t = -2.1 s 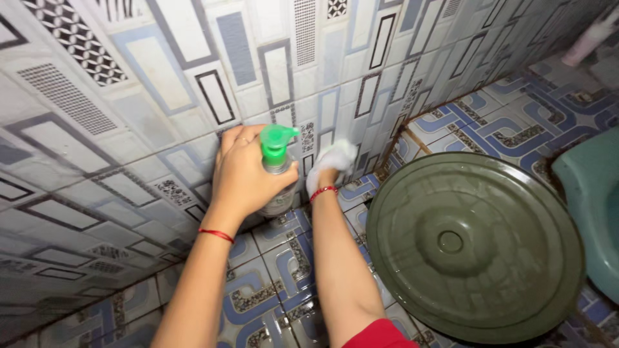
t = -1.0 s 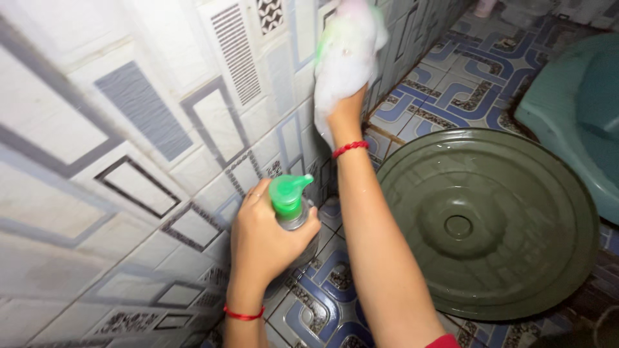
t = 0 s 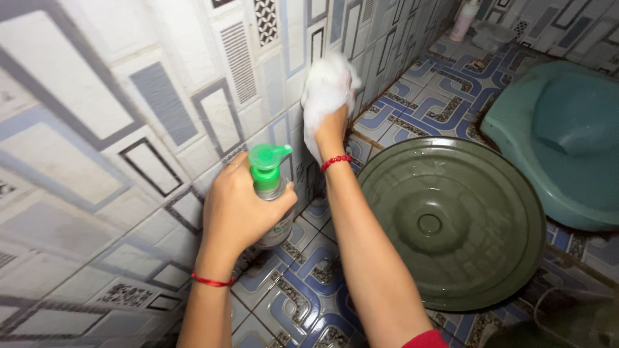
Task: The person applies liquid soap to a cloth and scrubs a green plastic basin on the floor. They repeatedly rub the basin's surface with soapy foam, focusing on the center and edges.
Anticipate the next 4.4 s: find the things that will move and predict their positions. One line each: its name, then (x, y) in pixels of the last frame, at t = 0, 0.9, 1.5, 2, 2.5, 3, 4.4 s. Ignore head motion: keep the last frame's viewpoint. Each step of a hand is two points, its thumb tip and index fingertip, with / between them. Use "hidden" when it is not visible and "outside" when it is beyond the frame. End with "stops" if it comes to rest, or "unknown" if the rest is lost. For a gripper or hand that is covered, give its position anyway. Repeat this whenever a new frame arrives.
clear soap bottle with green pump: (271, 195) (283, 207) (277, 175) (284, 148) (280, 160) stops
foamy multicolored scrubbing cloth: (330, 83) (300, 87) (357, 28) (348, 29) (269, 26) (338, 3) (324, 74)
left hand: (291, 184)/(277, 158) (307, 194)/(284, 167) (296, 157)/(278, 131) (298, 134)/(282, 101) (297, 145)/(279, 117) stops
right hand: (321, 78)/(329, 68) (290, 108)/(309, 72) (353, 31)/(372, 20) (344, 32)/(363, 23) (257, 57)/(279, 16) (333, 16)/outside (309, 79)/(328, 54)

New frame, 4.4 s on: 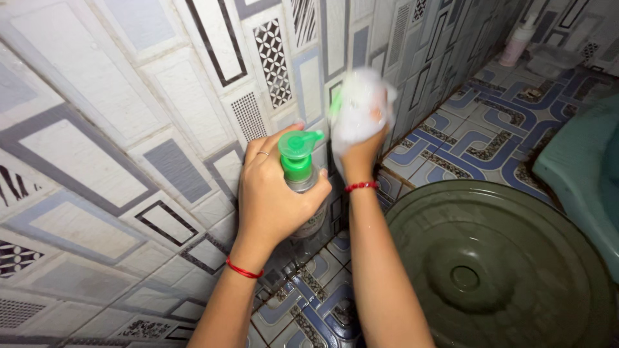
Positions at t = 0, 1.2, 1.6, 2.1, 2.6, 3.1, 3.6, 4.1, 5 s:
clear soap bottle with green pump: (304, 184) (314, 195) (312, 189) (317, 185) (323, 177) (322, 185) (323, 187) stops
foamy multicolored scrubbing cloth: (361, 100) (389, 82) (347, 51) (362, 21) outside (381, 31) outside (334, 58) (436, 24)
left hand: (321, 172)/(309, 141) (336, 183)/(323, 150) (332, 174)/(315, 154) (337, 173)/(320, 141) (343, 168)/(329, 135) (340, 171)/(321, 139) (342, 173)/(324, 141) (340, 181)/(324, 150) (344, 180)/(319, 128)
right hand: (346, 103)/(368, 81) (375, 70)/(401, 60) (330, 67)/(358, 29) (341, 47)/outside outside (360, 42)/(389, 1) outside (320, 86)/(343, 39) (431, 23)/(440, 11)

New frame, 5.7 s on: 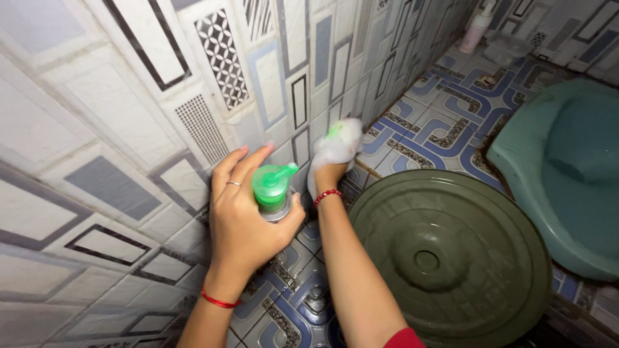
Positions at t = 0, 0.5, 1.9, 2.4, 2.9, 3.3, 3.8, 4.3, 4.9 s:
clear soap bottle with green pump: (277, 205) (277, 209) (279, 213) (268, 218) (263, 236) (274, 230) (270, 230) (268, 235) (255, 253)
foamy multicolored scrubbing cloth: (341, 138) (344, 130) (362, 116) (339, 137) (328, 110) (329, 146) (321, 171) (311, 178) (317, 139)
left hand: (293, 194)/(276, 160) (294, 200)/(280, 171) (297, 207)/(285, 185) (287, 212)/(276, 189) (280, 225)/(268, 201) (289, 225)/(280, 206) (284, 228)/(275, 210) (282, 234)/(273, 212) (273, 248)/(262, 222)
right hand: (347, 127)/(342, 131) (351, 123)/(352, 119) (369, 102)/(360, 109) (332, 131)/(349, 121) (301, 130)/(314, 112) (321, 150)/(324, 145) (329, 162)/(321, 166) (318, 165)/(311, 173) (300, 145)/(305, 130)

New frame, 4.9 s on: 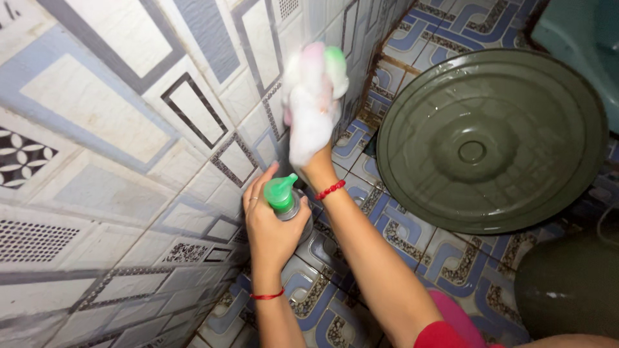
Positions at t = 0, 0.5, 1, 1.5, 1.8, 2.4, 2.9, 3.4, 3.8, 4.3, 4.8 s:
clear soap bottle with green pump: (288, 209) (279, 213) (288, 206) (291, 213) (313, 212) (334, 207) (339, 215) (339, 227) (335, 228) (339, 227) (325, 220)
foamy multicolored scrubbing cloth: (315, 79) (311, 135) (326, 124) (310, 143) (303, 139) (383, 174) (387, 211) (378, 220) (365, 218) (372, 216) (384, 210)
left hand: (304, 200)/(286, 179) (297, 203)/(283, 186) (301, 192)/(289, 177) (305, 210)/(292, 196) (326, 217)/(311, 199) (343, 214)/(326, 196) (353, 224)/(337, 202) (335, 220)/(339, 209) (323, 191)/(328, 199) (323, 187)/(337, 198) (336, 224)/(320, 209)
right hand: (300, 91)/(300, 73) (298, 144)/(294, 136) (325, 115)/(320, 121) (306, 136)/(305, 132) (302, 133)/(301, 129) (390, 157)/(373, 157) (407, 206)/(382, 192) (389, 212)/(370, 200) (376, 205)/(357, 202) (387, 209)/(368, 201) (411, 198)/(380, 192)

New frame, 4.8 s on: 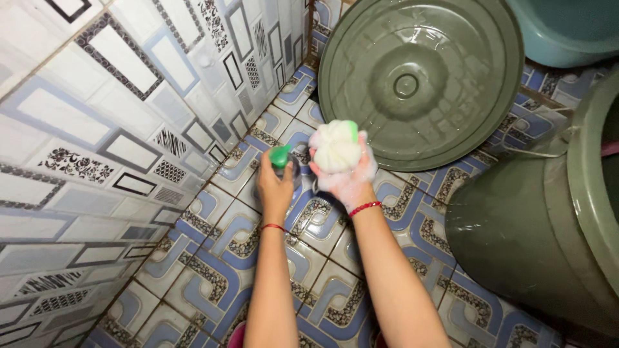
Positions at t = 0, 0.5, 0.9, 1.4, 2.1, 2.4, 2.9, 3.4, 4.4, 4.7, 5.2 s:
clear soap bottle with green pump: (281, 167) (261, 168) stops
foamy multicolored scrubbing cloth: (338, 146) (396, 131) (402, 129) (388, 144) (381, 195) (389, 196) (312, 183) (331, 151) (300, 179) (301, 176) (357, 140)
round olive-green plastic lid: (414, 81) (414, 81) (416, 79) (389, 112) (359, 191) (363, 207) (356, 199) stops
left hand: (291, 163)/(275, 148) (319, 140)/(314, 125) (330, 106)/(318, 107) (295, 125)/(300, 129) (288, 172)/(288, 178) (287, 191)/(285, 193) (287, 207)/(275, 190) (299, 206)/(286, 190) (301, 210)/(286, 196) (299, 208)/(287, 196) (297, 205)/(285, 192)
right hand: (363, 132)/(333, 128) (411, 127)/(395, 113) (415, 126)/(410, 117) (404, 141)/(395, 130) (399, 193)/(387, 182) (401, 190)/(393, 183) (308, 191)/(309, 174) (323, 162)/(323, 146) (290, 188)/(289, 180) (290, 187)/(288, 175) (337, 141)/(349, 127)

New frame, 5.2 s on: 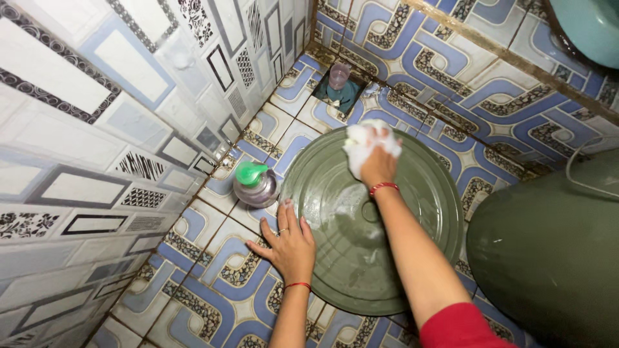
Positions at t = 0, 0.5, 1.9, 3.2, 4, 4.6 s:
foamy multicolored scrubbing cloth: (370, 144) (389, 156) (332, 151) (342, 143) (302, 203) (318, 180)
left hand: (300, 219)/(287, 204) (303, 218)/(290, 202) (302, 223)/(284, 204) (301, 221)/(286, 203) (295, 219)/(274, 202) (304, 221)/(286, 204)
right hand: (347, 144)/(361, 128) (380, 152)/(382, 160) (319, 144)/(326, 143) (330, 140)/(330, 127) (290, 220)/(282, 201) (303, 194)/(301, 169)

